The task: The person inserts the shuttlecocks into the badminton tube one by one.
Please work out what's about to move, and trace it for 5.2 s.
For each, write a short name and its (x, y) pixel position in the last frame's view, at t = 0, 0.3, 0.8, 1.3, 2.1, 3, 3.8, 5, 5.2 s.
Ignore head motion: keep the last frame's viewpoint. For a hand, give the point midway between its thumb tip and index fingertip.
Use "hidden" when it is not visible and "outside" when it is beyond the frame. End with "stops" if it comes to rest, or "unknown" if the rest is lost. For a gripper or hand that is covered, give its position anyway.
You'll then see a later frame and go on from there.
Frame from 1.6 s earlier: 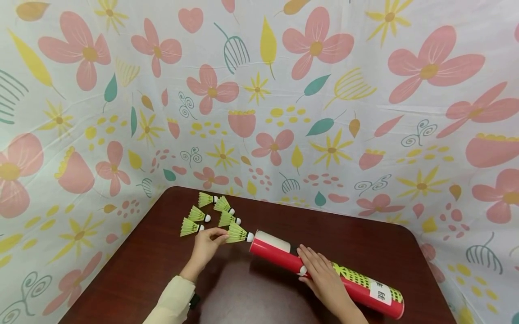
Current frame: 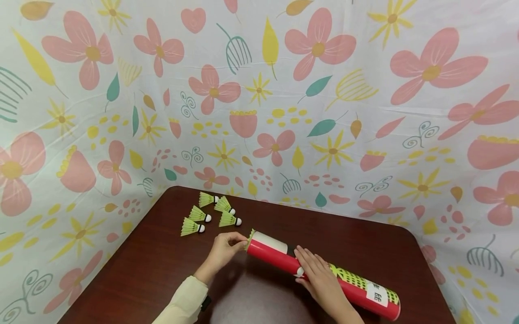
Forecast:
yellow shuttlecock: (230, 220) (230, 220) (230, 220) (230, 220) (230, 220) (231, 220) (231, 224) (237, 230) (239, 232)
left hand: (256, 243) (257, 244) (257, 245) (259, 246) (245, 234) (232, 217) (233, 225) (234, 232) (237, 234)

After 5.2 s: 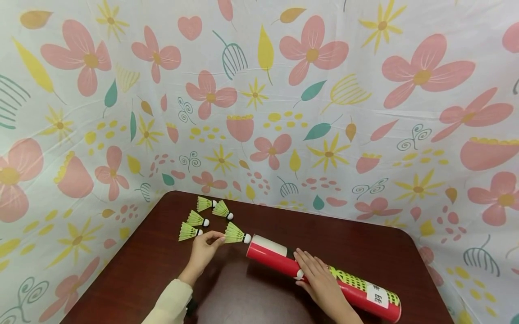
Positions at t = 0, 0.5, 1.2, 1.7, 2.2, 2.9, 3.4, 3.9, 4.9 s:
yellow shuttlecock: (237, 235) (241, 240) (244, 243) (246, 244) hidden hidden hidden hidden hidden
left hand: (234, 238) (241, 244) (247, 247) (252, 249) (253, 250) (252, 251) (224, 232) (186, 222) (190, 233)

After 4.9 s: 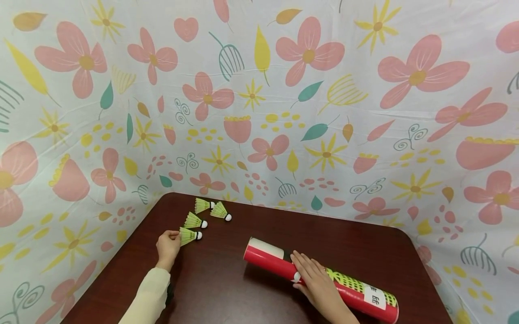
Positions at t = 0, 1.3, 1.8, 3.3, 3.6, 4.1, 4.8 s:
yellow shuttlecock: (190, 236) (196, 236) (200, 235) (225, 237) (231, 240) (238, 242) (241, 242)
left hand: (188, 235) (193, 236) (197, 235) (222, 237) (229, 240) (240, 243) (245, 246)

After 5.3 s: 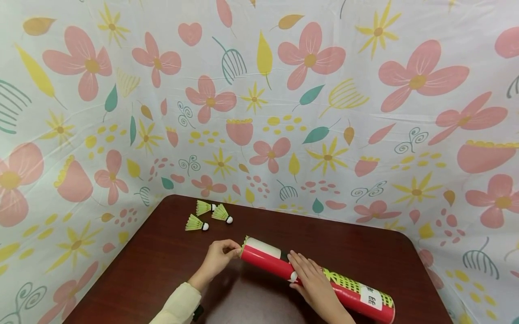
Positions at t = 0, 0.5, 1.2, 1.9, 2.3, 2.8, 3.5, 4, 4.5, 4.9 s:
red badminton tube: (316, 281) (317, 280) (319, 279) (321, 280) stops
yellow shuttlecock: (196, 223) (196, 223) (196, 223) (198, 224) (199, 226) (200, 227) (218, 227) (232, 233) (244, 237) (247, 238)
left hand: (249, 251) (252, 252) (227, 237) (197, 219) (198, 226) (200, 227) (216, 228) (229, 233) (244, 238) (250, 241)

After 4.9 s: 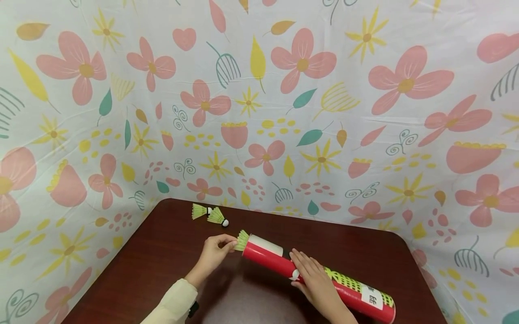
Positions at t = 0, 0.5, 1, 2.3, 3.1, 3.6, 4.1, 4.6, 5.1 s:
left hand: (246, 243) (248, 245) (252, 248) (242, 240) (217, 218) (218, 214) (222, 222) (222, 225) (216, 227)

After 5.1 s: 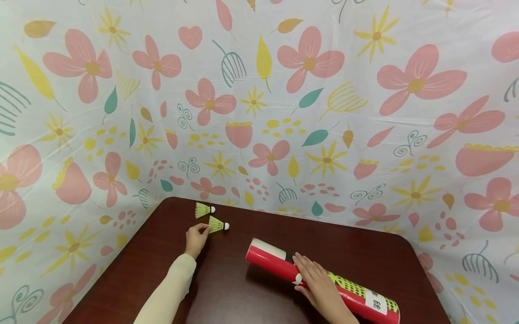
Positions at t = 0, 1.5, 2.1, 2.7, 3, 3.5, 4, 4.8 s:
yellow shuttlecock: (217, 225) (229, 231) (239, 237) (244, 243) (245, 244) (245, 244) (247, 245) hidden
left hand: (220, 227) (229, 235) (238, 242) (247, 249) (248, 248) (248, 249) (251, 251) (257, 253)

